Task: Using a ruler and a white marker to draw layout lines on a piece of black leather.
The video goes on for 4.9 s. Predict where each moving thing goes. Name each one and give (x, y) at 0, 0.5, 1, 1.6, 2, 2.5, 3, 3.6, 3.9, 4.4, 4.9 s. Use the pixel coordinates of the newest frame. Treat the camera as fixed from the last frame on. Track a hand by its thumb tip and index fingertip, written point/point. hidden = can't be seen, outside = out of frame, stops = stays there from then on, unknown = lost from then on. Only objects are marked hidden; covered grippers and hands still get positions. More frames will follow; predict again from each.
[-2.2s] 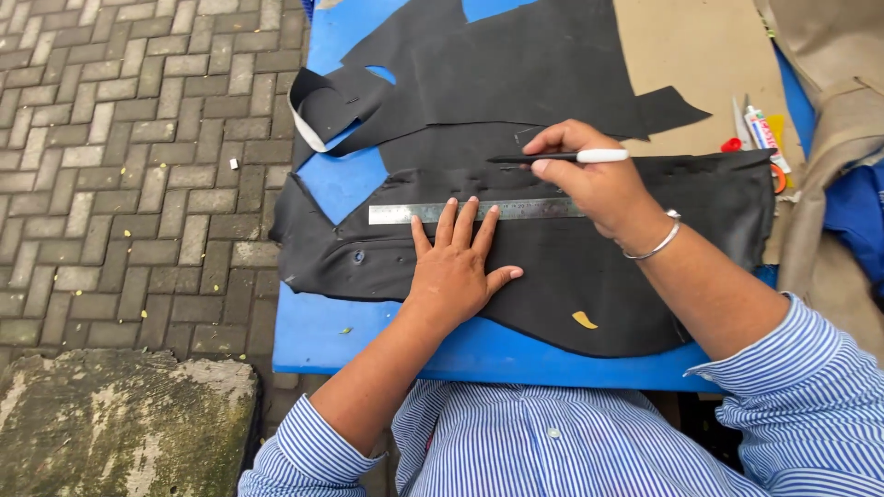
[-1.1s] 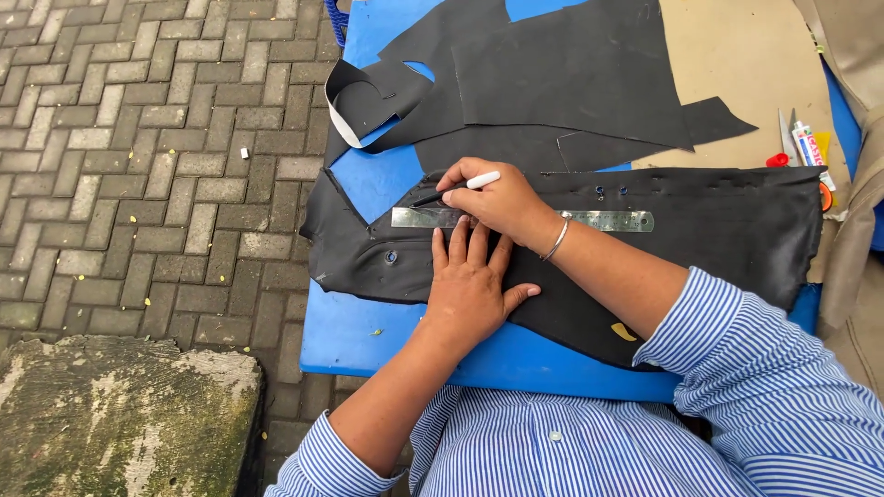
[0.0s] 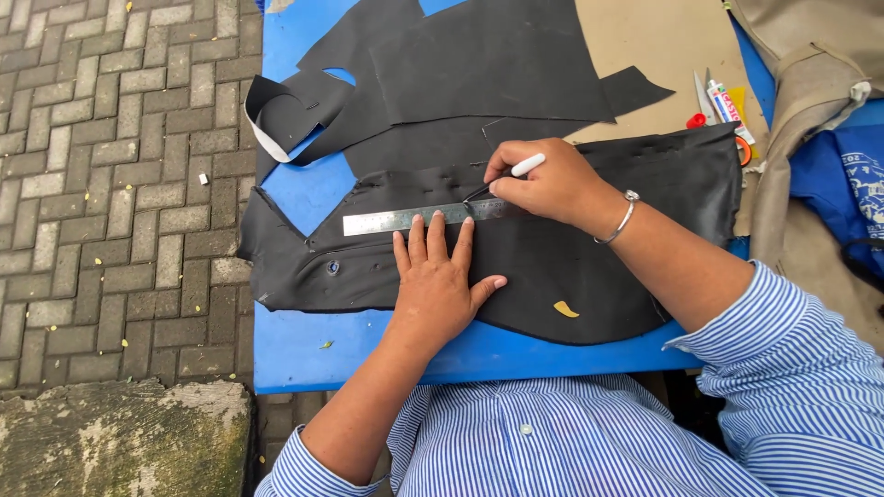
black marker with white cap: (504, 178) (515, 175) (607, 163) (603, 161) (605, 162) (610, 161) (663, 154) (677, 156) (679, 155) (682, 155) (737, 149)
steel ruler: (470, 211) (482, 209) (488, 209) (501, 208) (508, 206) (510, 208) (522, 204) (528, 203) (551, 203) (559, 201) (558, 199)
left hand: (504, 279)/(466, 222) (524, 271)/(483, 220) (522, 265)/(485, 214) (559, 265)/(504, 213) (565, 266)/(522, 211) (564, 268)/(529, 213) (566, 266)/(531, 207) (579, 264)/(534, 207) (607, 268)/(567, 207) (621, 263)/(578, 204) (615, 265)/(578, 203)
right hand: (495, 186)/(491, 179) (506, 180)/(503, 177) (595, 169)/(592, 166) (593, 166)/(592, 167) (593, 163)/(596, 170) (599, 160)/(600, 167) (651, 157)/(645, 161) (670, 153)/(663, 161) (669, 153)/(663, 162) (675, 157)/(666, 163) (727, 151)/(716, 153)

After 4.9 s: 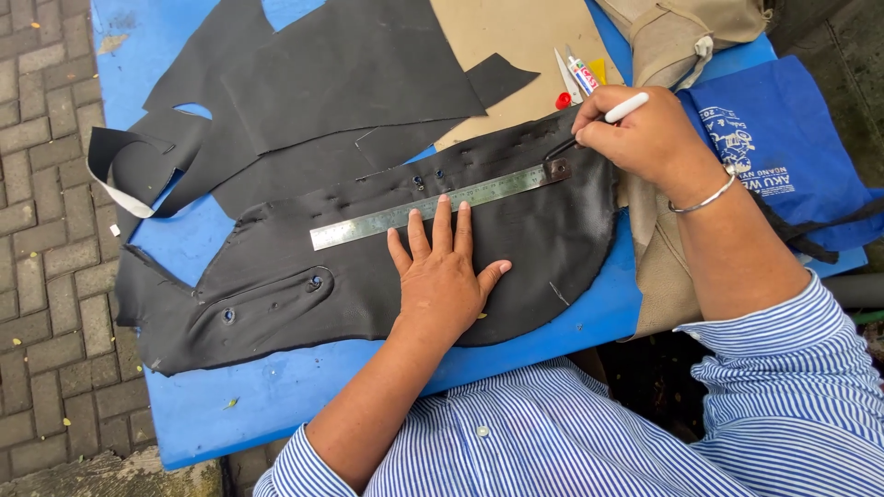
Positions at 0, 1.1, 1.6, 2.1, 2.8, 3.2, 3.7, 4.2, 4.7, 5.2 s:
black marker with white cap: (595, 127) (237, 251) (237, 253) (319, 229) (350, 222) (421, 205) (424, 206) (427, 204) (503, 184) (516, 182)
steel ruler: (442, 204) (326, 256) (325, 256) (321, 256) (323, 257) (330, 255) (374, 246) (399, 235) (405, 234) (413, 230)
left hand: (509, 260)/(463, 204) (352, 316)/(305, 275) (353, 315)/(303, 271) (356, 314)/(307, 273) (357, 305)/(316, 267) (364, 303)/(319, 267) (420, 301)/(372, 256) (445, 291)/(402, 245) (444, 289)/(404, 244) (454, 287)/(408, 244)
right hand: (586, 131)/(578, 133) (230, 260)/(217, 247) (229, 264)/(219, 252) (310, 239)/(305, 230) (338, 231)/(338, 225) (410, 214)/(408, 205) (413, 214)/(412, 206) (415, 211)/(417, 205) (489, 190)/(488, 183) (502, 186)/(503, 181)

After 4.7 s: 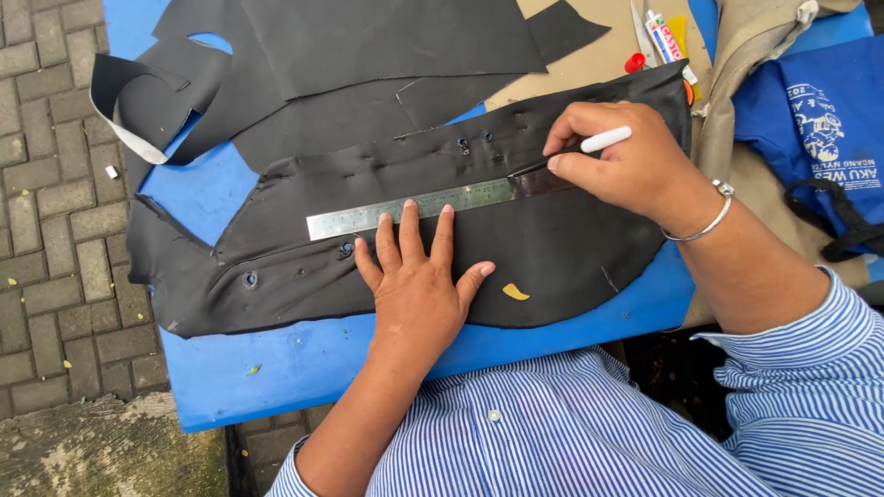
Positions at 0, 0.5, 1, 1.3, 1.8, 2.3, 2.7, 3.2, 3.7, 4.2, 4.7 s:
black marker with white cap: (569, 153) (586, 151) (585, 153) (614, 145) (667, 137) (675, 136) (716, 130) (566, 135) (276, 196) (267, 199) (365, 172)
steel ruler: (449, 202) (458, 198) (487, 193) (492, 192) (499, 189) (511, 187) (509, 187) (440, 201) (362, 206) stops
left hand: (490, 265)/(445, 212) (501, 263)/(449, 213) (542, 260)/(484, 206) (536, 257)/(484, 204) (543, 254)/(489, 200) (555, 251)/(504, 194) (553, 254)/(504, 195) (467, 261)/(431, 206) (400, 267)/(360, 218) stops
right hand: (553, 159)/(552, 151) (568, 155)/(569, 150) (570, 159)/(571, 153) (597, 150)/(596, 145) (650, 145)/(648, 141) (658, 143)/(654, 138) (701, 137)/(695, 129) (548, 141)/(541, 134) (267, 213)/(258, 200) (257, 209)/(248, 198) (350, 183)/(346, 171)

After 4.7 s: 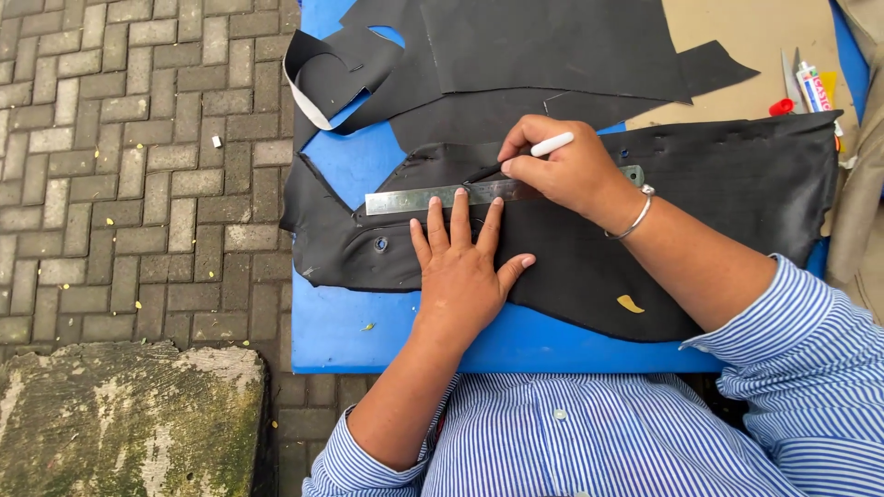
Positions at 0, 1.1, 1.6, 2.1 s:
black marker with white cap: (519, 159) (663, 151) (689, 149) (684, 146)
steel ruler: (504, 191) (518, 190) (539, 193) (539, 188)
left hand: (532, 257)/(496, 204) (545, 253)/(504, 203) (570, 257)/(525, 207) (570, 253)/(526, 202)
right hand: (503, 167)/(500, 156) (641, 155)/(637, 148) (654, 156)/(651, 149) (647, 155)/(646, 149)

